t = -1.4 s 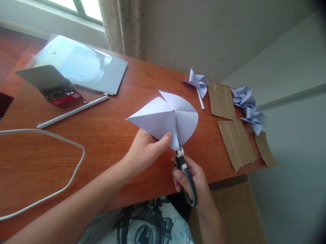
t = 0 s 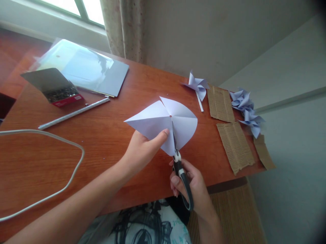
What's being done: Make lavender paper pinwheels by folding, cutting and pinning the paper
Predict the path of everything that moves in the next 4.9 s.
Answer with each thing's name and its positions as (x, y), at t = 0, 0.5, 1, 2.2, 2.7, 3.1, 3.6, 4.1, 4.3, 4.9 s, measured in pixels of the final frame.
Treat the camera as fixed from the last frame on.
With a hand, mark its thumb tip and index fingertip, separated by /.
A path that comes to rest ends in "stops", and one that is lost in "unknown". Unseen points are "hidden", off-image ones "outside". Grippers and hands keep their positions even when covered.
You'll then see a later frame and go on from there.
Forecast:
lavender paper square with diagonal slits: (167, 122) (171, 125) (173, 125) (173, 124) (172, 126) (174, 127) (175, 127) (151, 120) (156, 117) (177, 152)
black and white scissors: (178, 163) (180, 162) (182, 161) (182, 161) (182, 163) (182, 162) (182, 161) (182, 171) (201, 159) (224, 148)
left hand: (170, 129)/(167, 130) (173, 134)/(172, 133) (174, 136)/(173, 136) (174, 137)/(173, 139) (174, 136)/(175, 137) (175, 138)/(174, 137) (175, 139)/(174, 140) (156, 118)/(153, 118) (158, 119)/(155, 116) (179, 151)/(180, 147)
right hand: (170, 175)/(170, 167) (175, 175)/(171, 165) (173, 172)/(171, 167) (171, 172)/(170, 168) (175, 176)/(170, 169) (174, 175)/(170, 167) (173, 170)/(171, 168) (177, 189)/(171, 167) (196, 168)/(187, 160) (205, 155)/(207, 144)

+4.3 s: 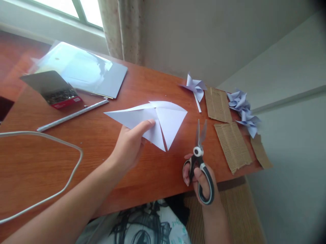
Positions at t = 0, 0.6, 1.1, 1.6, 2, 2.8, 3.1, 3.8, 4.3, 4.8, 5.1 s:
lavender paper square with diagonal slits: (154, 118) (175, 153) (185, 129) (170, 116) (157, 110) (161, 114) (158, 114) stops
black and white scissors: (199, 159) (221, 148) (222, 150) (199, 153) (186, 166) (178, 166) stops
left hand: (157, 120)/(153, 117) (177, 152)/(178, 147) (183, 162)/(190, 147) (169, 131)/(168, 132) (160, 122)/(158, 127) (166, 129)/(164, 135) stops
right hand: (194, 168)/(185, 160) (203, 155)/(205, 144) (203, 147)/(208, 143) (190, 158)/(187, 150) (182, 178)/(175, 165) (173, 178)/(168, 167) stops

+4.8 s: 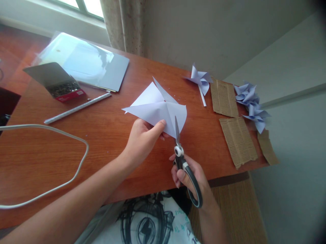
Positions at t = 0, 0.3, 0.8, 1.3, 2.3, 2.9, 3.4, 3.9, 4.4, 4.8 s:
lavender paper square with diagonal slits: (160, 106) (160, 106) (160, 106) (161, 105) (162, 106) (162, 107) (161, 108) (166, 110) (170, 112) (170, 112)
left hand: (168, 122)/(168, 131) (168, 122)/(167, 130) (167, 121)/(167, 130) (167, 122)/(166, 130) (168, 121)/(166, 127) (168, 121)/(166, 128) (169, 121)/(167, 127) (174, 126)/(171, 129) (176, 129)/(174, 135) (177, 129)/(174, 133)
right hand: (176, 171)/(171, 161) (175, 171)/(171, 162) (174, 170)/(170, 162) (173, 170)/(170, 163) (170, 169)/(170, 165) (170, 169)/(170, 166) (176, 173)/(169, 166) (177, 168)/(171, 163) (178, 164)/(171, 159) (178, 164)/(171, 160)

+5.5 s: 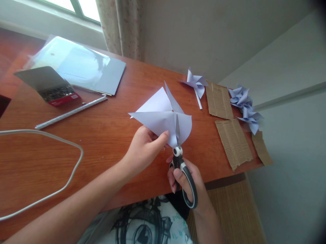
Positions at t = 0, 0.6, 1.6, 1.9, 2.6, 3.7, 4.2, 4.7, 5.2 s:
lavender paper square with diagonal slits: (166, 115) (166, 115) (167, 114) (167, 114) (167, 114) (170, 116) (168, 114) (161, 111) (133, 97)
black and white scissors: (179, 159) (178, 159) (179, 159) (179, 158) (178, 159) (181, 159) (180, 158) (177, 165) (192, 135)
left hand: (172, 133)/(170, 139) (172, 133)/(170, 139) (173, 133)/(170, 138) (172, 133)/(170, 138) (172, 133)/(170, 138) (173, 135)/(174, 140) (173, 135)/(174, 140) (166, 127)/(163, 132) (146, 110)/(144, 113)
right hand: (173, 169)/(168, 165) (173, 167)/(168, 165) (172, 167)/(168, 165) (172, 167)/(168, 165) (172, 168)/(168, 166) (172, 168)/(168, 163) (172, 167)/(167, 164) (175, 181)/(165, 165) (189, 146)/(194, 134)

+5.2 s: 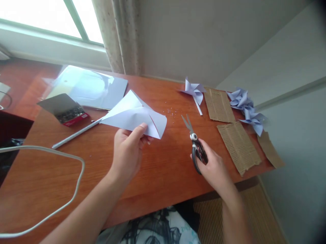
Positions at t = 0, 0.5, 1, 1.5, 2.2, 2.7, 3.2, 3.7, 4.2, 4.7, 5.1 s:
lavender paper square with diagonal slits: (137, 114) (146, 118) (153, 122) (157, 124) (178, 126) (169, 133) (164, 145) (163, 155) (166, 152) stops
black and white scissors: (195, 142) (189, 126) (193, 138) (195, 142) (195, 150) stops
left hand: (148, 124)/(147, 127) (154, 129)/(153, 135) (161, 134)/(160, 141) (165, 136)/(163, 140) (157, 134)/(159, 123) (151, 119)/(149, 113) (167, 124)/(166, 126) (171, 133)/(172, 138) (172, 127)/(173, 130) stops
right hand: (193, 154)/(196, 140) (190, 136)/(195, 127) (196, 151)/(198, 139) (198, 148)/(201, 140) (194, 128)/(191, 127) (179, 118)/(176, 122) (170, 129)/(167, 132) (175, 127)/(173, 128) (173, 127)/(170, 129) (175, 127)/(171, 128) (178, 123)/(175, 126)

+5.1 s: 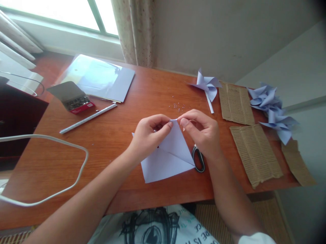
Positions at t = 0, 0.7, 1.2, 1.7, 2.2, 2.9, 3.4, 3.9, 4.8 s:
right hand: (182, 120)/(178, 122) (176, 123)/(176, 126) (175, 124)/(176, 124) (175, 124)/(175, 125) (175, 124)/(174, 122) stops

